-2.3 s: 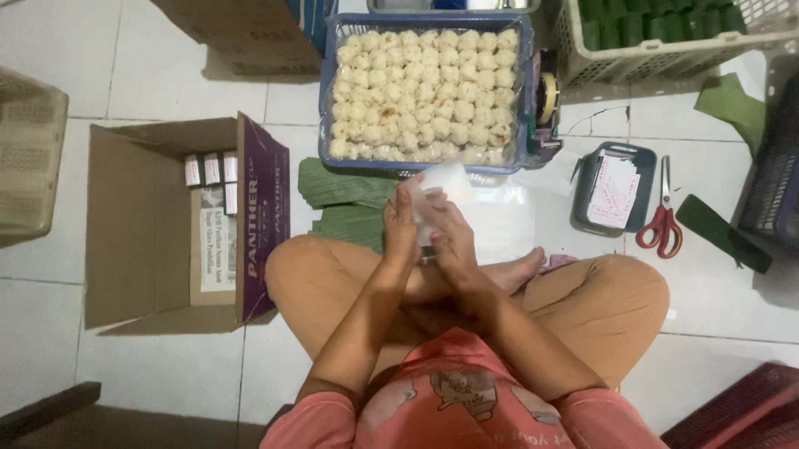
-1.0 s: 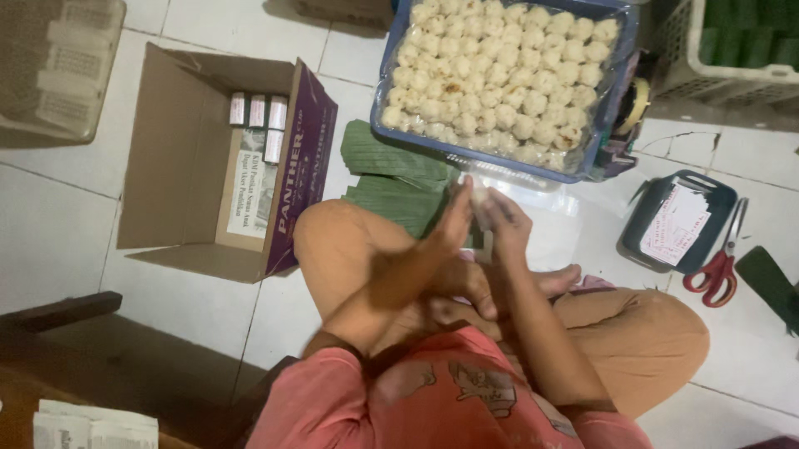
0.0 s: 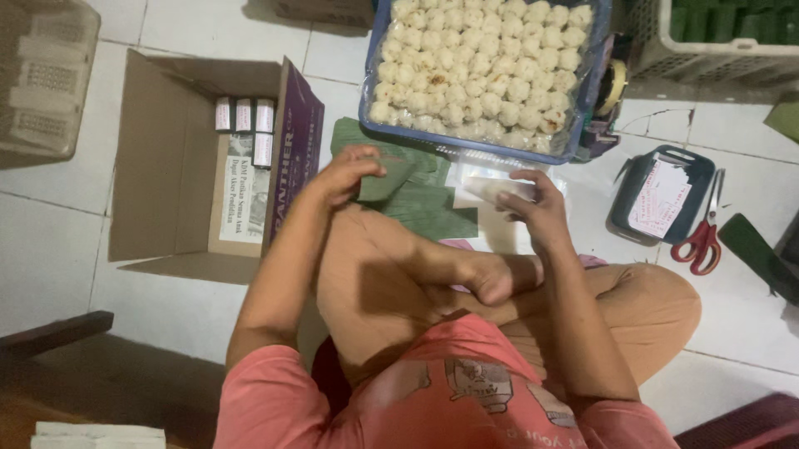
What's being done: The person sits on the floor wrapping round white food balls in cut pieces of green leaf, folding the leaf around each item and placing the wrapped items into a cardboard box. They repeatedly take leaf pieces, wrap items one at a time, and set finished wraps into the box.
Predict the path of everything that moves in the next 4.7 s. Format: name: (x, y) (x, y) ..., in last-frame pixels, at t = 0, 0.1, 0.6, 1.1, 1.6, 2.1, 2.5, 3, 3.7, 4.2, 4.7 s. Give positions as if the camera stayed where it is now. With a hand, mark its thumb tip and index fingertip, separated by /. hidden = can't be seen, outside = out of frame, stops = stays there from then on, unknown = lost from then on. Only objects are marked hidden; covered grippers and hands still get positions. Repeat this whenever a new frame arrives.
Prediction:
translucent plastic sheet: (492, 191) (476, 192) hidden hidden hidden hidden hidden hidden hidden hidden hidden
green leaf wrapper: (390, 168) (413, 183) (486, 198) (490, 170) (475, 184) (503, 191) (501, 184) (501, 180) (489, 175) (459, 179) (465, 172)
clear plastic wrapper: hidden hidden hidden hidden hidden (465, 177) (468, 178) (442, 176) (484, 174) (454, 180) (462, 173)
left hand: (383, 169)/(383, 166) (395, 167)/(405, 165) (473, 172)/(487, 159) (474, 182)/(470, 156) (472, 190)/(458, 164) (467, 170)/(451, 168) (455, 169)/(452, 168) (427, 167)/(424, 167) (493, 178)/(489, 150) (468, 176)/(465, 156) (473, 171)/(466, 147)
right hand: (502, 198)/(510, 179) (491, 197)/(499, 177) (494, 198)/(489, 186) (486, 187)/(503, 162) (484, 195)/(492, 178) (501, 192)/(512, 182) (502, 184)/(510, 181) (500, 181)/(513, 174) (509, 176)/(506, 172) (615, 186)/(616, 181) (656, 198)/(657, 192)

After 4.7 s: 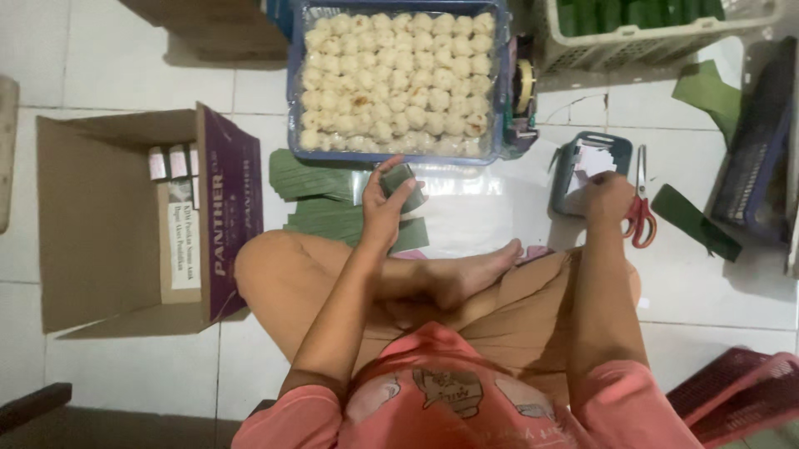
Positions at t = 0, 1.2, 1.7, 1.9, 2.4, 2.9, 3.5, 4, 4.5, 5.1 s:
green leaf wrapper: (401, 186) (389, 190) (432, 193) (439, 189) (440, 176) (422, 179) (398, 192) (204, 155) (202, 185) (180, 194)
white label with red print: (583, 178) (397, 185) hidden hidden hidden hidden hidden (202, 151) (201, 185) (180, 194)
left hand: (411, 183)/(401, 160) (400, 188)/(385, 162) (423, 185)/(423, 179) (429, 183)/(429, 178) (438, 194)/(434, 184) (423, 197)/(423, 191) (399, 213)/(391, 195) (239, 161)/(212, 155) (240, 190)/(211, 192) (364, 181)/(358, 174)
right hand: (595, 180)/(595, 174) (403, 221)/(408, 179) (479, 167)/(489, 144) (528, 128)/(530, 126) (523, 151)/(526, 150) (476, 167)/(474, 155) (410, 203)/(401, 173) (343, 191)/(340, 123) (395, 202)/(394, 172) (509, 192)/(510, 184)

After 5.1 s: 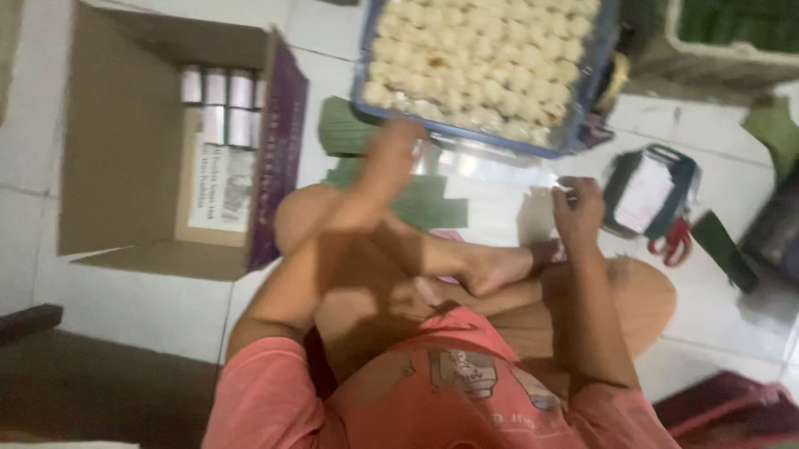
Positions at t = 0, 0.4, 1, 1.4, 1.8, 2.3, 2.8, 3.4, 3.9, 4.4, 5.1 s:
translucent plastic sheet: hidden (503, 209) (503, 209) (502, 207) (500, 217) (431, 114) (350, 9) (374, 68) (399, 105) (475, 162) (480, 158)
white food ball: (376, 94) (376, 94) (376, 94) (376, 94) (376, 94) (376, 94) (376, 94) (371, 81) (405, 90) (489, 171) (463, 176)
left hand: (414, 149)/(409, 141) (494, 225)/(495, 226) (490, 224)/(494, 224) (496, 229)/(496, 228) (495, 210)/(483, 209) (380, 105)/(382, 101) (328, 13)/(332, 2) (378, 88)/(377, 91) (413, 92)/(404, 82) (455, 178)/(467, 160) (462, 172)/(437, 127)
right hand: (555, 189)/(558, 181) (529, 192)/(535, 188) (531, 187)/(535, 180) (538, 183)/(543, 178) (543, 184)/(548, 176) (546, 183)/(540, 177) (546, 184)/(548, 177) (543, 184)/(545, 177) (527, 180)/(529, 172) (483, 179)/(497, 154) (473, 177)/(480, 163)

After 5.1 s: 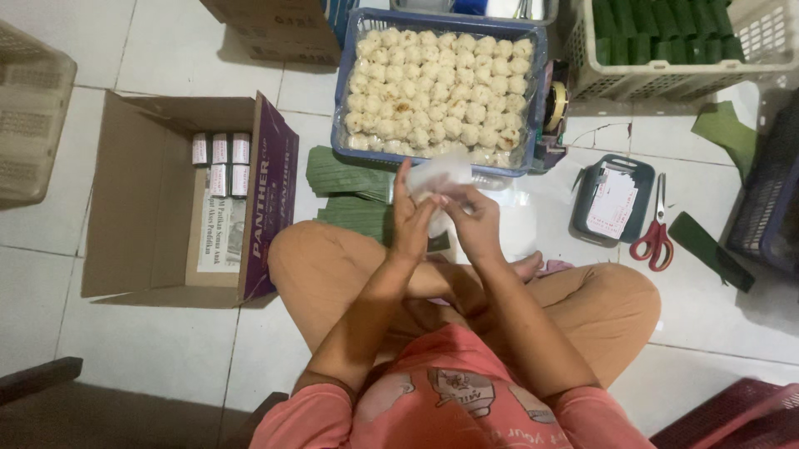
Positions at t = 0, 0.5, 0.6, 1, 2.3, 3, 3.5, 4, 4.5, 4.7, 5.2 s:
translucent plastic sheet: (439, 178) (447, 173) (445, 179) (436, 208) (476, 208) (453, 205) hidden hidden hidden hidden hidden
white food ball: (429, 197) (440, 193) (440, 194) (436, 207) (485, 211) (454, 205) hidden hidden hidden hidden hidden
green leaf wrapper: (350, 175) (350, 175) (350, 175) (350, 175) (360, 176) (457, 219) (465, 190) (449, 196) (455, 213) (470, 205) (458, 194)
left hand: (432, 195)/(407, 160) (448, 202)/(449, 177) (450, 199)/(451, 180) (421, 197)/(435, 192) (330, 167)/(326, 157) (429, 188)/(453, 177) (462, 201)/(445, 173) (447, 205)/(431, 169) (420, 196)/(401, 188) (399, 186)/(375, 176) (394, 187)/(394, 187)
right hand: (444, 199)/(449, 187) (443, 211)/(456, 185) (449, 211)/(458, 190) (437, 217)/(443, 190) (481, 213)/(485, 200) (458, 213)/(460, 200) (464, 204)/(481, 182) (456, 209)/(464, 193) (463, 216)/(469, 203) (473, 208)/(481, 194) (468, 200)/(476, 194)

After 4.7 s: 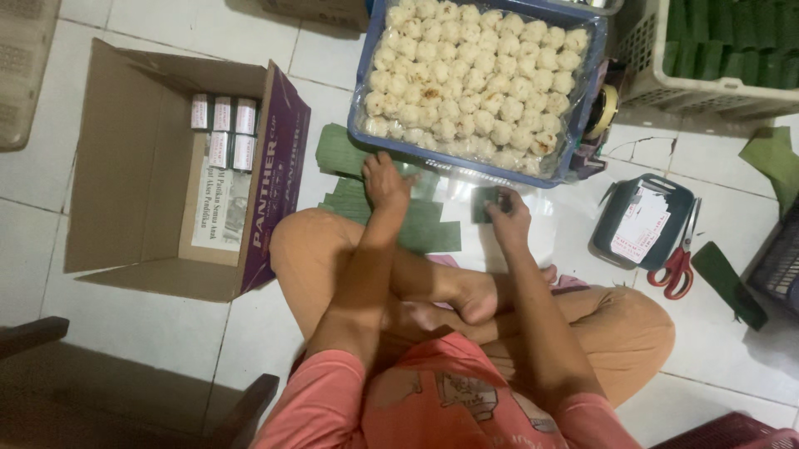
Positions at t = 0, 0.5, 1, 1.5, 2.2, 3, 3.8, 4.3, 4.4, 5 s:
green leaf wrapper: (487, 205) (478, 197) (488, 199) (459, 207) (456, 197) (444, 210) (491, 210) (511, 204) (514, 203) (504, 204)
clear plastic wrapper: (421, 183) (433, 198) (483, 195) (452, 205) (447, 194) hidden hidden hidden hidden hidden
white label with red print: hidden hidden hidden hidden (635, 234) (455, 215) hidden hidden hidden hidden
left hand: (413, 173)/(388, 159) (409, 178)/(410, 178) (482, 199)/(480, 166) (465, 206)/(458, 182) (460, 197)/(450, 171) (452, 206)/(439, 168) (474, 198)/(474, 187) (489, 210)/(488, 199) (493, 211)/(491, 200) (483, 215)/(486, 212)
right hand: (488, 205)/(498, 191) (487, 201)/(496, 195) (500, 201)/(505, 197) (536, 209)/(537, 202) (631, 231)/(632, 230) (465, 208)/(470, 198) (520, 200)/(528, 175) (581, 162)/(579, 160) (579, 171)/(578, 169) (569, 176)/(571, 176)

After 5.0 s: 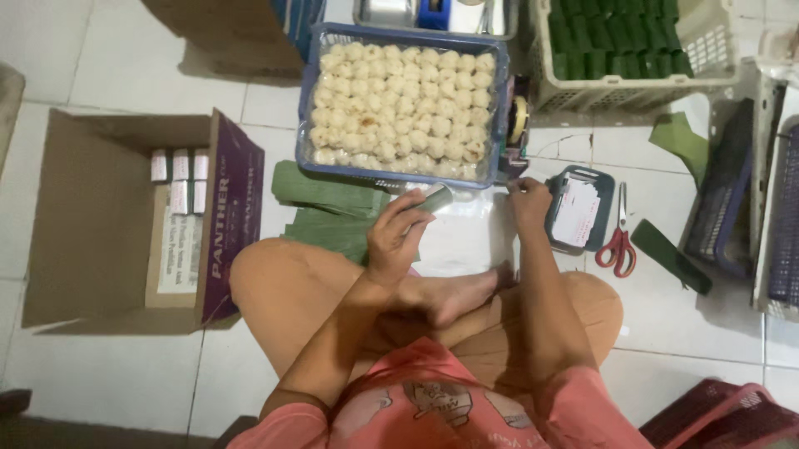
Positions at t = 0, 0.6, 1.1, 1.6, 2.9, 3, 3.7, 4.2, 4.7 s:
green leaf wrapper: (432, 201) (410, 209) (324, 185) (178, 192) (159, 197) stops
white label with red print: hidden hidden (323, 180) (177, 190) (158, 197) stops
translucent plastic sheet: hidden hidden hidden hidden (460, 241) (457, 245) (432, 243) (446, 98) (480, 64)
left hand: (426, 220)/(427, 215) (404, 218)/(400, 209) (327, 199)/(310, 178) (194, 197)/(174, 192) (459, 252)/(460, 245) (455, 252)/(445, 244) (420, 218)/(427, 214) (442, 117)/(452, 105) (483, 107)/(492, 98)
right hand: (510, 181)/(513, 180) (411, 223)/(428, 199) (373, 206)/(376, 158) (381, 215)/(382, 186) (496, 218)/(498, 207) (491, 216)/(495, 205) (460, 232)/(455, 232) (467, 218)/(468, 213) (471, 214)/(472, 211)

